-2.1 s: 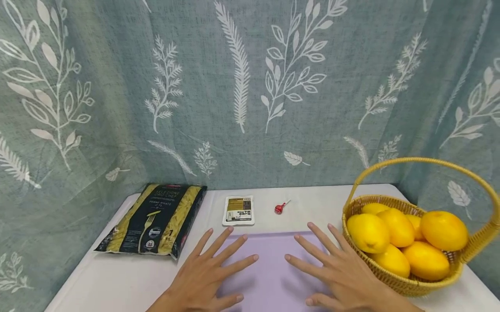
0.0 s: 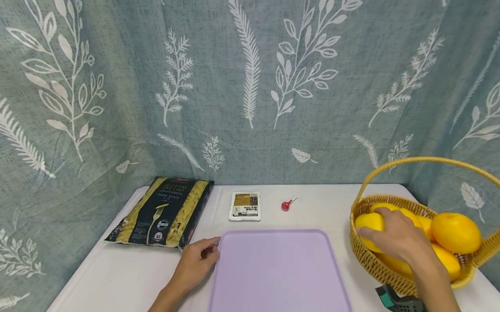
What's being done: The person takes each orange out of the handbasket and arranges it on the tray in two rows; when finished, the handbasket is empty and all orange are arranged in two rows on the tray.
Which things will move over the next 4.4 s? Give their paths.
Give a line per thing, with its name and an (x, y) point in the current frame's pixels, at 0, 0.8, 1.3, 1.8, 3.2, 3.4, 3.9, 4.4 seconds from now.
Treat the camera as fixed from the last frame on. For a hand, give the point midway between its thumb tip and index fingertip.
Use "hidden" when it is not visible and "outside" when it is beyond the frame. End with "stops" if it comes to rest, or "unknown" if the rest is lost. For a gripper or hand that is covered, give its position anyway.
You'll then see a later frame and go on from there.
yellow-orange citrus fruit: (372, 231) (347, 217) (308, 217) (275, 225) (231, 242) stops
right hand: (354, 216) (328, 201) (290, 202) (260, 213) (220, 232) (219, 232) (222, 229) (237, 214)

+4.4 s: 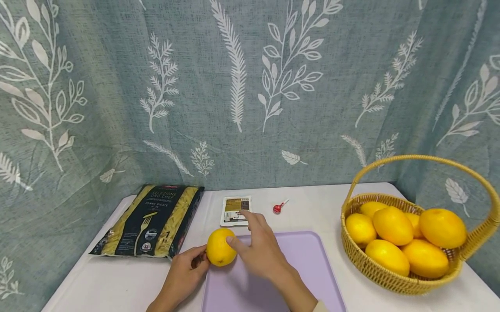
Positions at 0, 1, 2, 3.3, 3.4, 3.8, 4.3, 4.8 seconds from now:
yellow-orange citrus fruit: (393, 225) (393, 225) hidden (389, 218) (388, 217) (374, 207) (350, 204) (316, 206)
right hand: (226, 220) (299, 191) (361, 195) (367, 205) (366, 203) (353, 194) (330, 190) (297, 193)

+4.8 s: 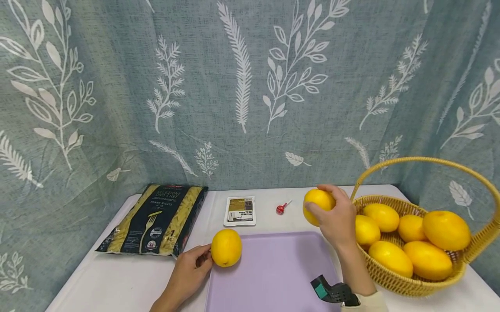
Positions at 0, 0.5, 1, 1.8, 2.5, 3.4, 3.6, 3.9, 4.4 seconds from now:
yellow-orange citrus fruit: (320, 207) (286, 220) (266, 236) (255, 244) stops
right hand: (301, 193) (269, 206) (250, 221) (243, 225) (249, 219) (304, 195) (326, 191) (347, 190) (396, 197)

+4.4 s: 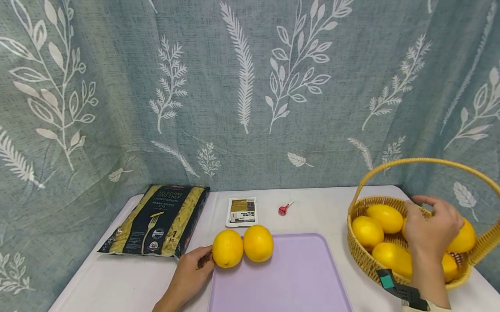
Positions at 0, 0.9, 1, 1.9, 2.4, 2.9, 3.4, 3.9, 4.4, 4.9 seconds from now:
yellow-orange citrus fruit: (453, 233) (450, 232) (449, 232) (427, 216) (405, 208) (372, 209) (332, 219) (301, 231) (289, 238) (287, 240)
right hand: (399, 198) (434, 217) (433, 218) (412, 200) (391, 193) (361, 191) (316, 202) (284, 216) (273, 222) (269, 224)

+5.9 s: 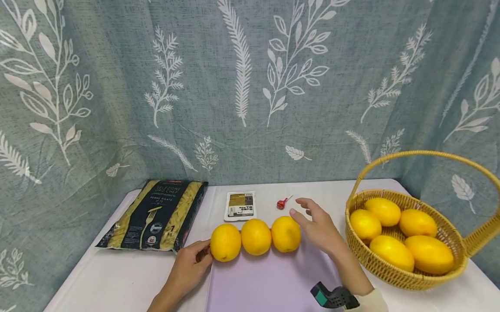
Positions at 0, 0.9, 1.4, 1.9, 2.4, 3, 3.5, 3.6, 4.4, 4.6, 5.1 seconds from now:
yellow-orange citrus fruit: (366, 224) (366, 224) (366, 224) (366, 224) (364, 225) (364, 224) (365, 219) (366, 216) (357, 209) (349, 210) (329, 215)
right hand: (282, 203) (313, 198) (345, 200) (349, 208) (348, 210) (348, 210) (350, 204) (351, 202) (342, 196) (335, 196) (314, 204)

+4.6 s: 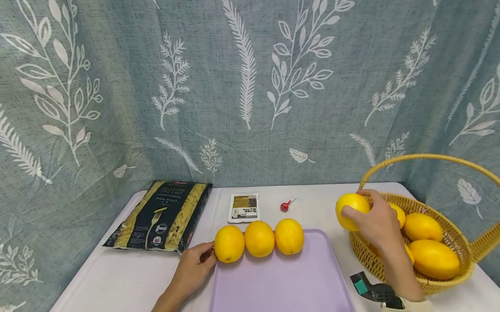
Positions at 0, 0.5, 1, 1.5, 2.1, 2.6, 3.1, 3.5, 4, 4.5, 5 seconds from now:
yellow-orange citrus fruit: (353, 212) (332, 217) (321, 230) (318, 234) stops
right hand: (339, 198) (318, 207) (306, 219) (302, 223) (302, 219) (314, 208) (332, 201) (346, 203) (356, 211) (355, 223) (354, 232)

